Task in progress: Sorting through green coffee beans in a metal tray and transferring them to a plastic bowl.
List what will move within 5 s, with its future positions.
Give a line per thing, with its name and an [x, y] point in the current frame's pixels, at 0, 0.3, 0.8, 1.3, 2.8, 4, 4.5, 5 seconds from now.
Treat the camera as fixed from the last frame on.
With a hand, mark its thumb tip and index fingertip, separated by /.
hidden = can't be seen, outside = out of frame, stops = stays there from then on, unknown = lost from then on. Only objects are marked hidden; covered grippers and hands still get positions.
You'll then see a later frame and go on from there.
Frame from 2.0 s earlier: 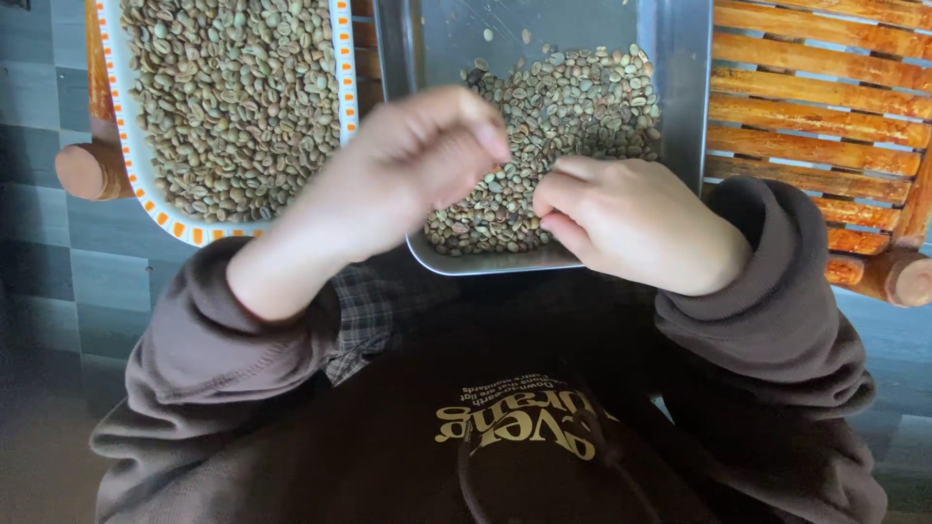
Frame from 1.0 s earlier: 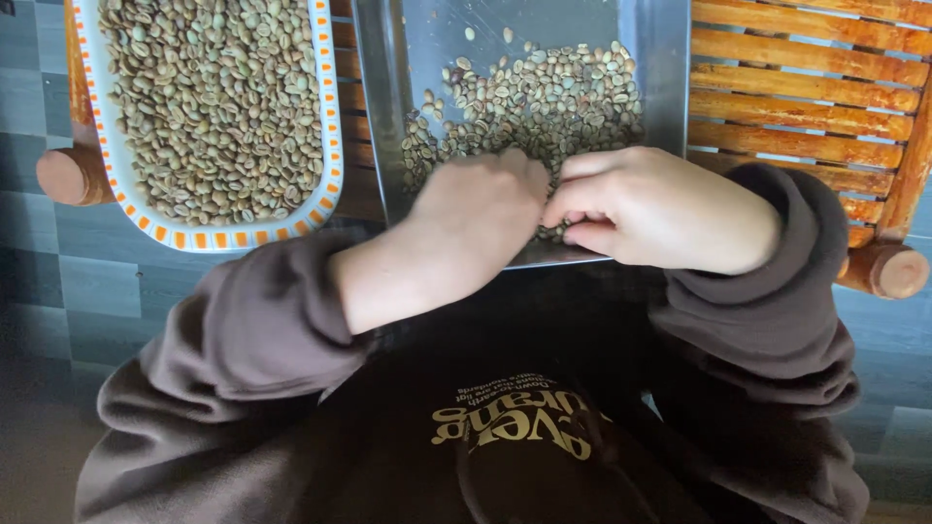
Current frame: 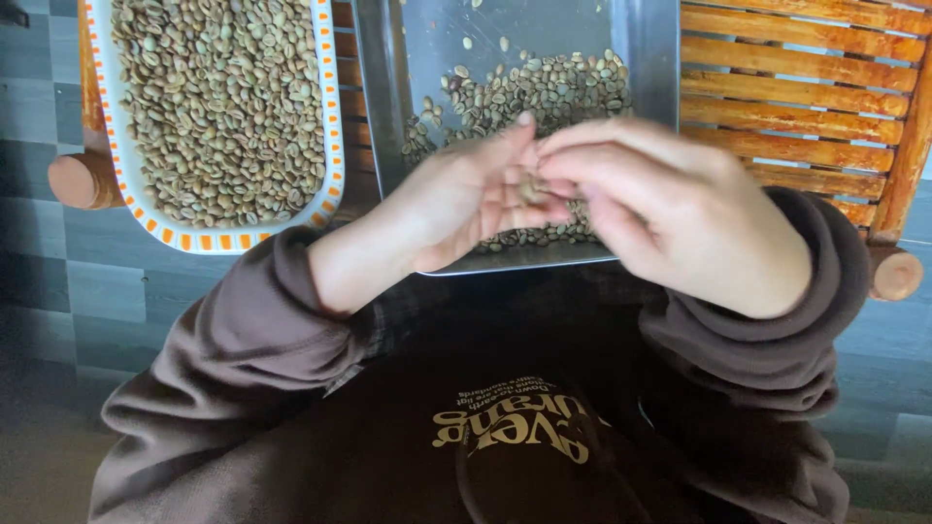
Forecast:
left hand: [521, 122]/[562, 166] [294, 70]/[332, 64] [399, 112]/[407, 98] [488, 147]/[504, 129] [527, 171]/[528, 166] [461, 179]/[488, 176] [499, 182]/[496, 163] [418, 143]/[459, 119]
right hand: [594, 177]/[553, 164] [620, 150]/[588, 116] [571, 224]/[541, 210] [672, 155]/[645, 124] [615, 163]/[604, 167] [584, 170]/[577, 165] [575, 181]/[577, 159] [573, 169]/[565, 159]

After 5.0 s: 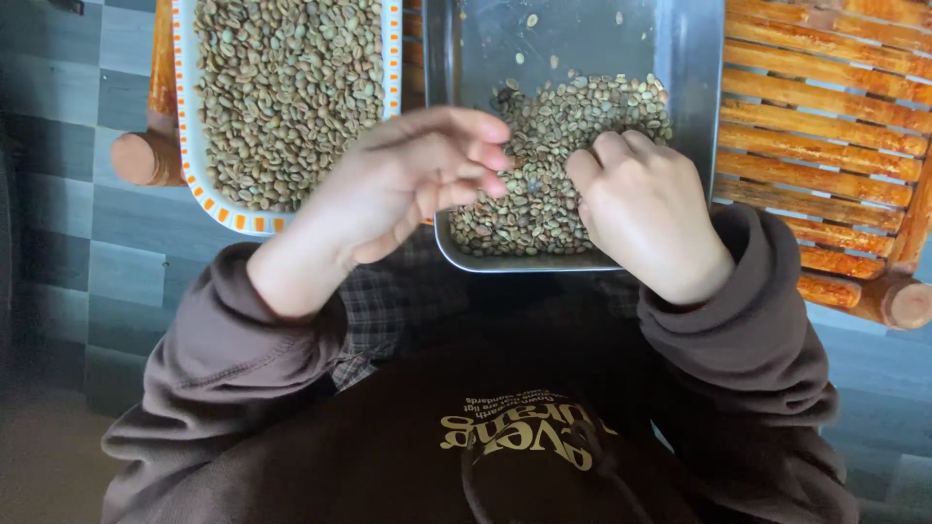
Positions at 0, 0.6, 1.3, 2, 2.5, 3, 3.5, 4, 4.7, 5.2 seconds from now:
left hand: [461, 150]/[500, 130] [516, 138]/[548, 152] [521, 139]/[555, 153] [341, 94]/[373, 93] [413, 130]/[413, 107] [548, 173]/[570, 160] [575, 172]/[578, 168] [535, 184]/[532, 167] [544, 184]/[567, 180] [518, 181]/[559, 167]
right hand: [599, 185]/[592, 174] [640, 163]/[625, 158] [630, 163]/[617, 162] [601, 189]/[557, 185] [643, 184]/[621, 183] [625, 182]/[616, 176] [749, 104]/[734, 94] [697, 136]/[668, 125] [599, 165]/[575, 166] [590, 179]/[576, 180]

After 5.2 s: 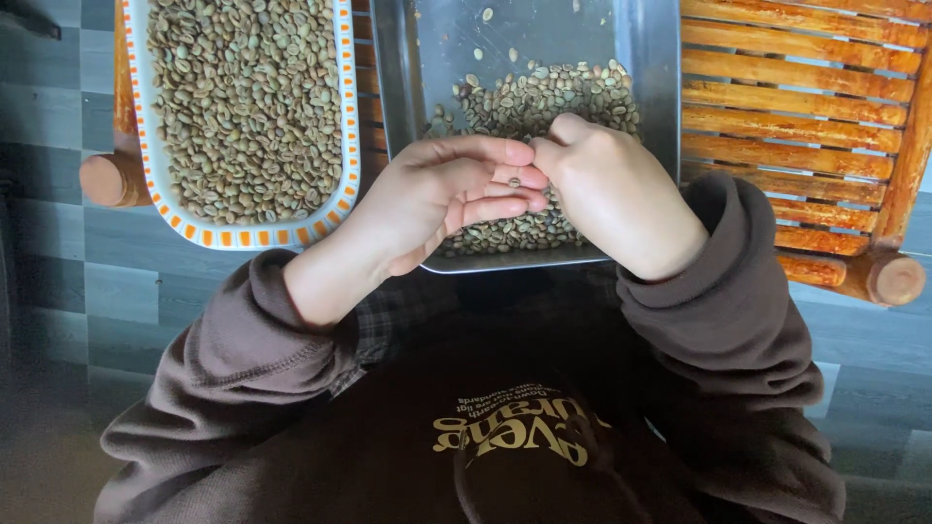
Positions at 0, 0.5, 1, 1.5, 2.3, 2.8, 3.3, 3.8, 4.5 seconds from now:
green coffee bean: [514, 182] [397, 162] hidden hidden hidden hidden hidden hidden hidden
left hand: [488, 175]/[528, 158] [373, 163]/[413, 126] [360, 215]/[371, 150] [186, 201]/[172, 155] [485, 201]/[505, 189] [517, 185]/[524, 180] [491, 175]/[506, 158] [520, 184]/[520, 174] [517, 192]/[530, 180]
right hand: [564, 168]/[549, 170] [563, 168]/[558, 159] [622, 149]/[617, 158] [458, 142]/[386, 111] [644, 179]/[601, 144] [594, 189]/[577, 175] [566, 188]/[547, 185] [562, 189]/[559, 188] [590, 165]/[580, 161]

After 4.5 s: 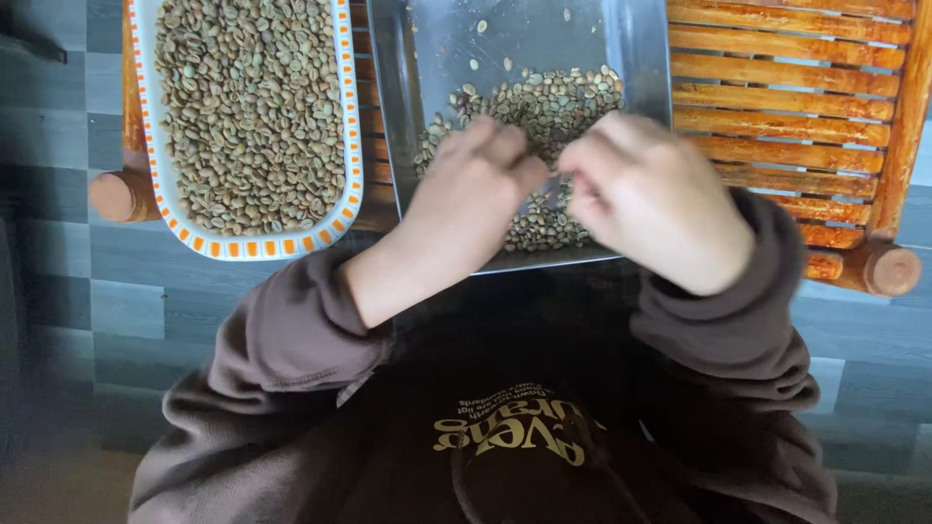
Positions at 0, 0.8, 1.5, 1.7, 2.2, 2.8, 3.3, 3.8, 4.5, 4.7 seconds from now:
left hand: [520, 195]/[532, 184] [526, 193]/[524, 186] [510, 176]/[507, 169] [508, 170]/[501, 162] [459, 199]/[458, 194] [479, 156]/[477, 142] [481, 187]/[489, 177] [541, 163]/[529, 168] [522, 178]/[523, 176] [514, 174]/[512, 170]
right hand: [589, 167]/[579, 164] [612, 157]/[583, 148] [596, 157]/[588, 151] [588, 152]/[577, 151] [557, 170]/[549, 170] [541, 181]/[524, 172] [544, 192]/[533, 184] [572, 159]/[531, 137] [590, 151]/[566, 149] [587, 151]/[563, 148]

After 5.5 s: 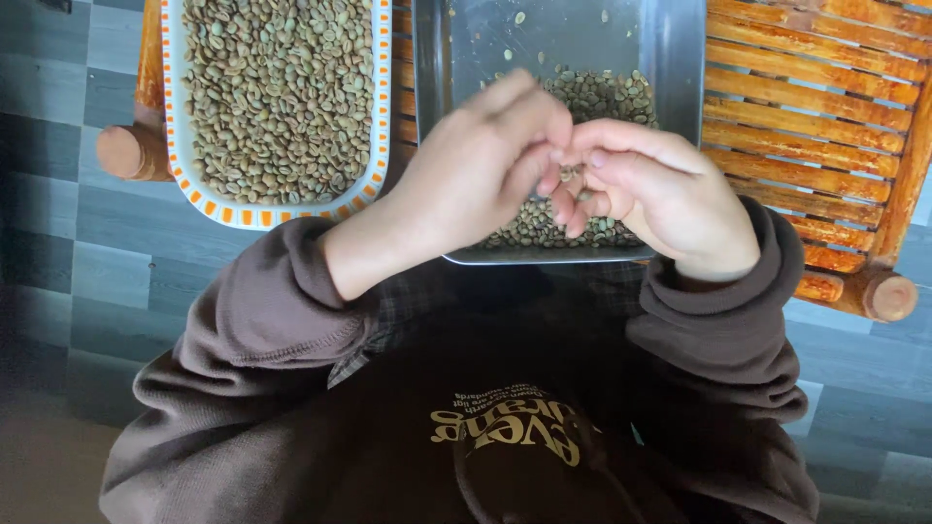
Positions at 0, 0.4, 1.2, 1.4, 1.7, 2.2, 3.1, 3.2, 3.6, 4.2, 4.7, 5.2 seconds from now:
small bunch of green coffee beans: [572, 176] [596, 154] hidden hidden hidden hidden hidden hidden hidden hidden hidden hidden
left hand: [549, 142]/[551, 146] [514, 173]/[516, 146] [528, 241]/[530, 228] [532, 224]/[531, 211] [502, 149]/[500, 128] [484, 140]/[493, 118] [491, 105]/[507, 75] [499, 100]/[519, 69] [524, 111]/[532, 91] [616, 114]/[625, 111] [528, 181]/[545, 168] [562, 164]/[578, 156]
right hand: [596, 159]/[556, 156] [621, 156]/[567, 133] [604, 101]/[538, 41] [594, 208]/[552, 192] [663, 205]/[625, 182] [560, 140]/[547, 136] [689, 121]/[674, 118] [679, 130]/[652, 123] [661, 143]/[630, 138] [669, 114]/[614, 138] [682, 146]/[658, 141] [617, 165]/[601, 151]

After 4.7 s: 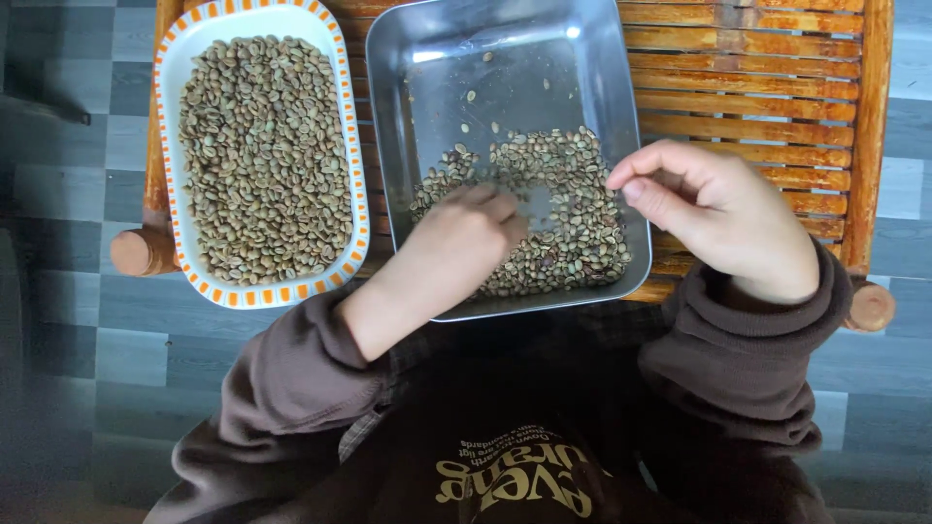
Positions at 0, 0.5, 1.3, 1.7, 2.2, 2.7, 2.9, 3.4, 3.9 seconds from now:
left hand: [501, 234]/[515, 221] [523, 221]/[535, 214] [502, 228]/[508, 231] [484, 211]/[505, 213] [498, 231]/[509, 200] [511, 237]/[516, 187] [500, 240]/[512, 197] [228, 255]/[217, 241] [252, 263]/[248, 252]
right hand: [633, 194]/[611, 190] [575, 217]/[557, 206] [571, 212]/[553, 200] [560, 214]/[543, 203] [548, 228]/[539, 201] [522, 245]/[521, 230] [528, 238]/[520, 234] [432, 174]/[407, 148] [531, 165]/[507, 130]

